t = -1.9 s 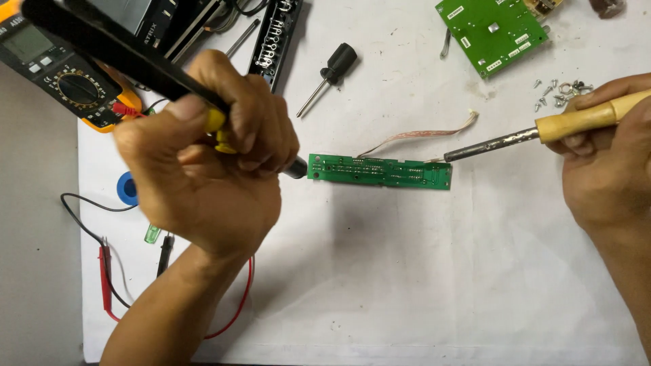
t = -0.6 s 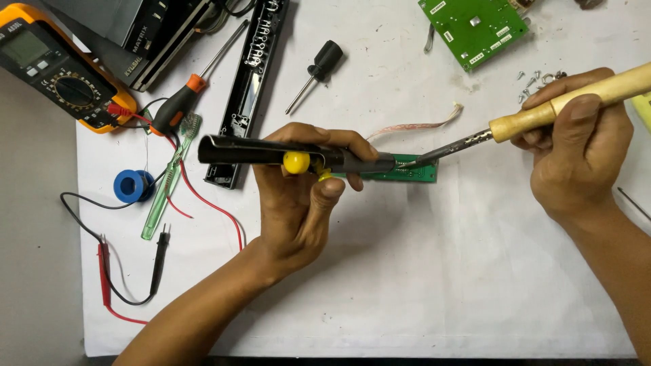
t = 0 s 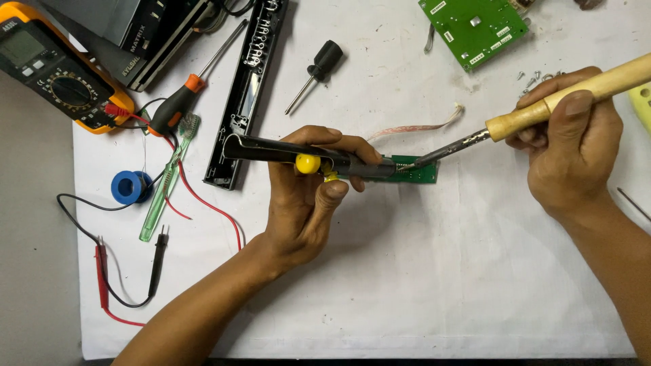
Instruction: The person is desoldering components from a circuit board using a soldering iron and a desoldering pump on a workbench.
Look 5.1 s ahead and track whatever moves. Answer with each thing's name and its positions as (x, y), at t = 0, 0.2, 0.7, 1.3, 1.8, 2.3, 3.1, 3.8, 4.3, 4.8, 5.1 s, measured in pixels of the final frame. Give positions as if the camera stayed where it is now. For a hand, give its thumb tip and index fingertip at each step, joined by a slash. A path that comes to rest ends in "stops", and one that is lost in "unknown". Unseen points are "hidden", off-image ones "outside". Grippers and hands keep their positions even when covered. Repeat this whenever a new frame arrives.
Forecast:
black and yellow desoldering pump: (320, 161) (328, 164) (344, 170) (346, 166) (350, 166) (351, 164) (349, 163) (360, 171) (373, 178) (331, 171) (207, 108)
wooden-handled soldering iron: (507, 125) (507, 125) (507, 124) (507, 124) (507, 125) (507, 125) (505, 126) (506, 127) (506, 128) (559, 109) (549, 109)
left hand: (338, 180)/(332, 142) (347, 185)/(342, 148) (367, 186)/(366, 152) (372, 189)/(369, 148) (374, 189)/(370, 147) (374, 187)/(369, 147) (372, 188)/(368, 145) (383, 194)/(384, 150) (392, 197)/(373, 173) (364, 185)/(359, 155) (242, 140)/(232, 93)
right hand: (579, 90)/(536, 101) (581, 89)/(536, 99) (580, 94)/(536, 99) (584, 93)/(538, 98) (582, 95)/(538, 98) (584, 97)/(536, 97) (581, 103)/(535, 100) (581, 102)/(535, 98) (585, 105)/(537, 99) outside/(592, 88) outside/(585, 84)

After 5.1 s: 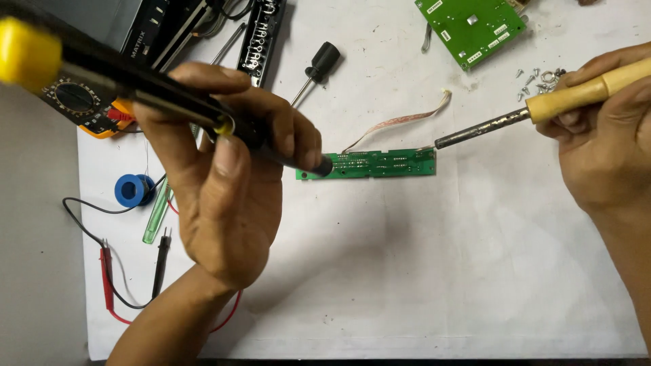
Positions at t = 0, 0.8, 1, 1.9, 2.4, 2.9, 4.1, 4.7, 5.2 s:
black and yellow desoldering pump: (203, 110) (237, 107) (241, 119) (254, 96) (298, 103) (318, 123) (356, 142) (369, 143) (372, 143)
wooden-handled soldering iron: (549, 106) (543, 105) (537, 111) (520, 111) (512, 114) stops
left hand: (237, 140)/(228, 95) (210, 110)/(264, 131) (141, 143)/(277, 159) (274, 117)/(288, 98) (309, 122)/(330, 82) (349, 150)/(335, 121) (385, 163)/(374, 132) (395, 165)/(397, 128) (394, 168)/(395, 128)
right hand: outside/(586, 80) (641, 74)/(573, 84) (623, 78)/(573, 85) (604, 79)/(551, 87) (588, 83)/(540, 90) (585, 86)/(541, 90) (585, 91)/(543, 89) stops

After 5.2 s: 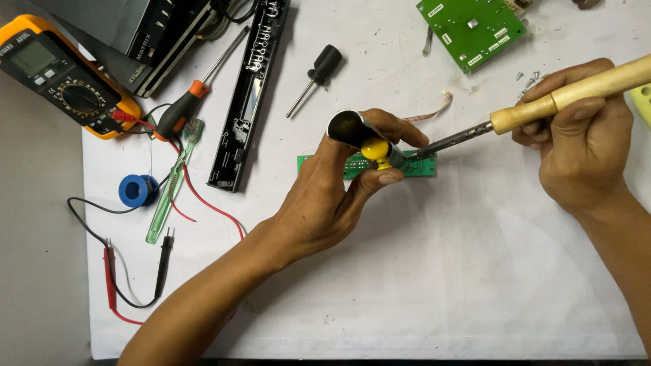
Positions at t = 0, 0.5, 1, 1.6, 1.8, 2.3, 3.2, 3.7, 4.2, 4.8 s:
black and yellow desoldering pump: (373, 143) (379, 144) (388, 125) (322, 104) (365, 147) (349, 138) (342, 122) (342, 126) stops
wooden-handled soldering iron: (511, 118) (517, 115) (533, 107) (543, 100) (543, 100) (541, 99) (520, 101) stops
narrow green circuit board with ribbon cable: (367, 166) (367, 166) (373, 157) (373, 158) (381, 158) (371, 152) stops
left hand: (395, 168)/(395, 129) (399, 166)/(390, 153) (413, 155)/(406, 116) (342, 140)/(331, 98) (376, 166)/(362, 141) (357, 171)/(337, 142) (356, 169)/(329, 134) stops
right hand: (584, 93)/(541, 92) (595, 88)/(549, 91) (622, 80)/(567, 84) (634, 70)/(583, 77) (635, 71)/(582, 79) (620, 70)/(572, 83) (586, 67)/(545, 88) (587, 67)/(545, 87) (583, 71)/(543, 91) (581, 76)/(545, 88)

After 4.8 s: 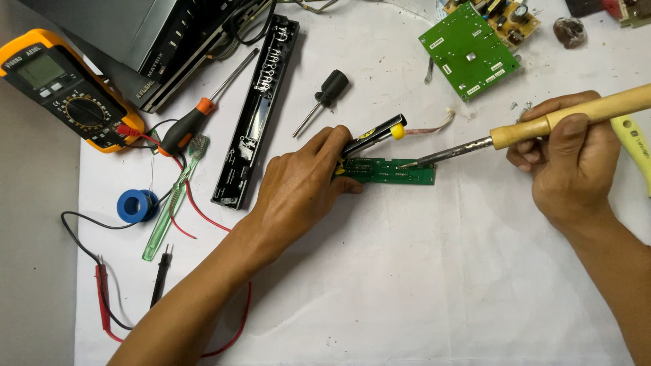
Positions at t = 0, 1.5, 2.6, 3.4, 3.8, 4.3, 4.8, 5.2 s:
black and yellow desoldering pump: (348, 149) (304, 113) (291, 116) (313, 119) (207, 121) (225, 113) (306, 122) (354, 155)
left hand: (358, 186)/(337, 156) (318, 117)/(325, 116) (260, 98)/(313, 134) (344, 138)/(328, 122) (93, 87)/(236, 163) (222, 112)/(253, 112) (351, 148)/(324, 128) (386, 169)/(369, 150)

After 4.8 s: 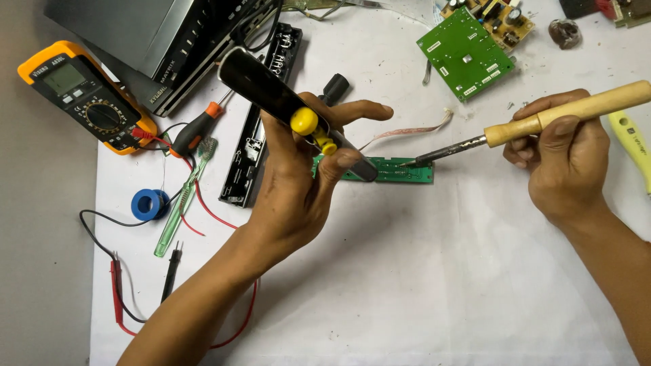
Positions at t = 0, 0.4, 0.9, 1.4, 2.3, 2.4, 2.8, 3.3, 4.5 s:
black and yellow desoldering pump: (307, 122) (354, 154) (367, 160) (370, 158) (389, 144) (359, 147) (308, 94) (337, 112) (214, 111)
wooden-handled soldering iron: (505, 132) (504, 133) (504, 133) (504, 133) (526, 124) (530, 122) (533, 119) (526, 117) (526, 114)
narrow green circuit board with ribbon cable: (376, 170) (376, 170) (376, 170) (376, 170) (376, 170) (405, 157) (372, 160) stops
left hand: (349, 146)/(324, 127) (384, 166)/(368, 148) (378, 159)/(389, 153) (378, 158)/(390, 153) (405, 175)/(395, 142) (387, 167)/(380, 133) (330, 121)/(321, 96) (361, 138)/(342, 120) (131, 35)/(221, 136)
right hand: (562, 110)/(527, 117) (561, 110)/(528, 118) (561, 108)/(528, 117) (560, 113)/(528, 116) (592, 100)/(555, 109) (599, 96)/(559, 106) (603, 93)/(561, 104) (593, 90)/(552, 104) (592, 84)/(549, 102)

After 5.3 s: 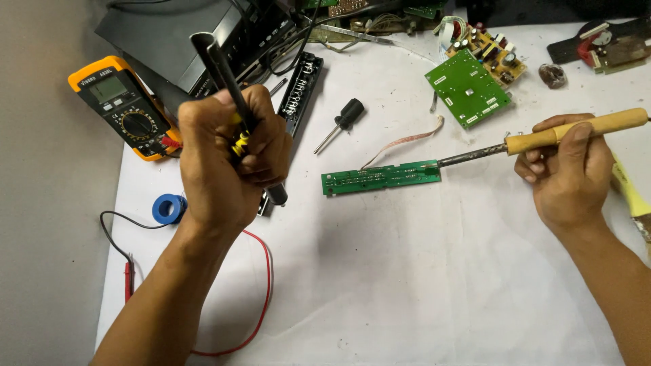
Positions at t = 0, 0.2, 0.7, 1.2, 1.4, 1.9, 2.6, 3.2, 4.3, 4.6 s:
black and yellow desoldering pump: (244, 120) (254, 125) (322, 126) (356, 161) (369, 179) (370, 181) (321, 164) (314, 166) (319, 154) (327, 161)
wooden-handled soldering iron: (526, 142) (524, 143) (522, 143) (528, 142) (529, 142) (528, 143) (525, 180) (518, 177) (509, 176) (507, 176)
left hand: (226, 101)/(248, 146) (246, 120)/(263, 138) (335, 128)/(326, 102) (365, 164)/(363, 167) (380, 181)/(379, 181) (380, 186)/(387, 172) (336, 180)/(339, 161) (329, 174)/(328, 165) (326, 162)/(331, 137) (337, 174)/(339, 140)
right hand: (583, 119)/(546, 131) (581, 120)/(542, 131) (579, 121)/(538, 133) (587, 123)/(547, 133) (589, 123)/(550, 132) (590, 124)/(549, 134) (578, 162)/(551, 174) (569, 159)/(546, 171) (550, 161)/(531, 169) (548, 166)/(531, 170)

